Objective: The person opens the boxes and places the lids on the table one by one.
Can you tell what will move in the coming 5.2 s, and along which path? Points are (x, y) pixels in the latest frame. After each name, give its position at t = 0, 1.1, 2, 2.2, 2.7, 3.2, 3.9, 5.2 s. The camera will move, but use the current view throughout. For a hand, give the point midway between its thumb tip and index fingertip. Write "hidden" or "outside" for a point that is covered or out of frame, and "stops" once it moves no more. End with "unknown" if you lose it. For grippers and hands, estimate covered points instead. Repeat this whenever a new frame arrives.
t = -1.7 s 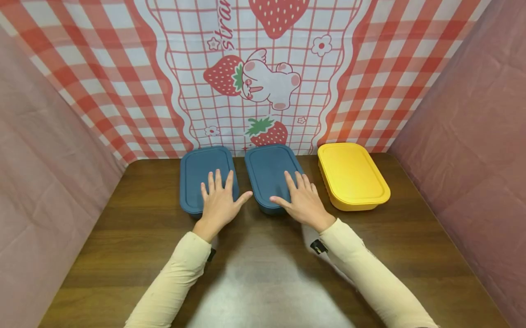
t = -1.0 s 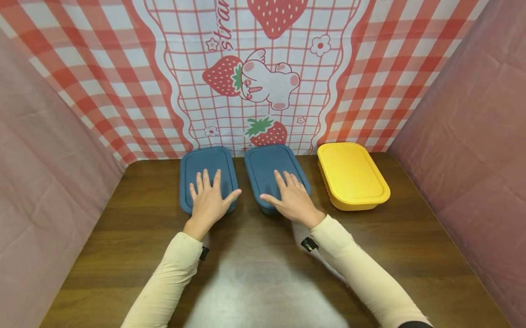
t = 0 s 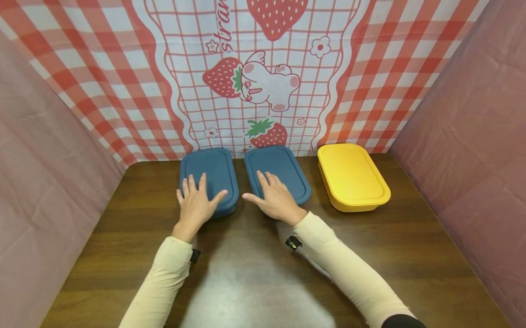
right hand: (256, 182) (239, 185) (234, 189) stops

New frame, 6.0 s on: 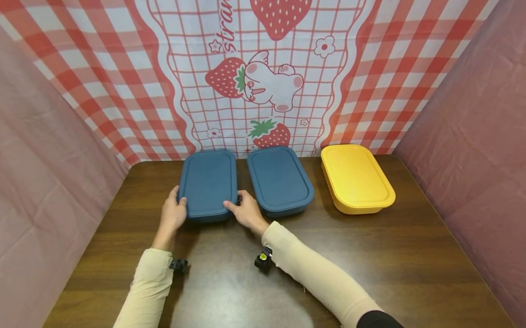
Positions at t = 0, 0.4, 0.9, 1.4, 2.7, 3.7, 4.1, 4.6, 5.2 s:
blue plastic lid: (208, 183) (204, 183) (196, 184) stops
blue plastic box: (209, 191) (204, 191) (197, 192) stops
left hand: (186, 191) (180, 191) (173, 191) (169, 192) unknown
right hand: (236, 196) (232, 198) (224, 200) (219, 201) stops

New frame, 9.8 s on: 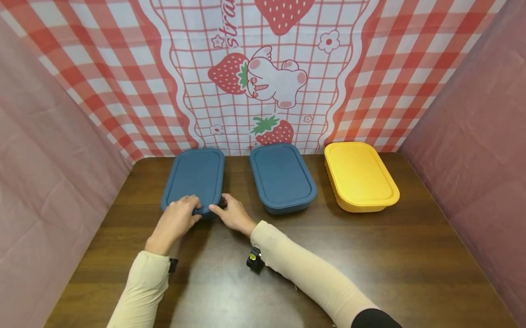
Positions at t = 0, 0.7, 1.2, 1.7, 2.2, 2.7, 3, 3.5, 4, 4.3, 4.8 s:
blue plastic lid: (194, 181) (193, 180) (192, 178) (191, 176) (190, 173) (187, 169) (187, 167) (183, 164) (180, 161) (177, 159) (171, 161)
left hand: (206, 213) (205, 212) (204, 206) (203, 201) (198, 198) (191, 194) (190, 193) (181, 190) (175, 189) (172, 187) (167, 185)

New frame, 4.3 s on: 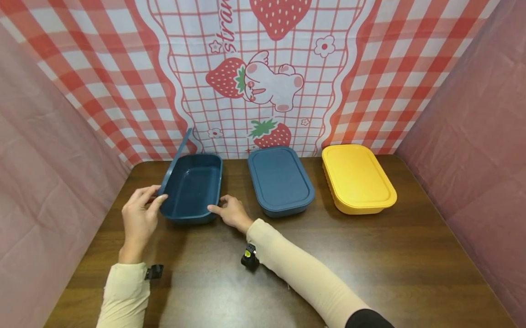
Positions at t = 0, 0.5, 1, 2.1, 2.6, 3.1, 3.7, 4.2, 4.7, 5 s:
blue plastic lid: (175, 162) (169, 164) (163, 167) (151, 170) (152, 174) (153, 175) (153, 178) (151, 178) stops
left hand: (170, 190) (165, 188) (159, 188) (145, 190) (144, 193) (145, 193) (145, 194) (144, 195) (140, 197) (139, 197)

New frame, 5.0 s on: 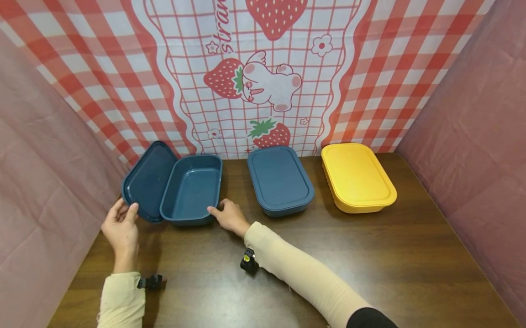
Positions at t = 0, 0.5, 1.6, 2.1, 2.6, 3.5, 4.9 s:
blue plastic lid: (149, 181) (148, 183) (143, 188) (142, 190) (142, 192) (141, 196) (145, 201)
left hand: (138, 199) (135, 200) (125, 207) (124, 210) (121, 214) (121, 220) (125, 229)

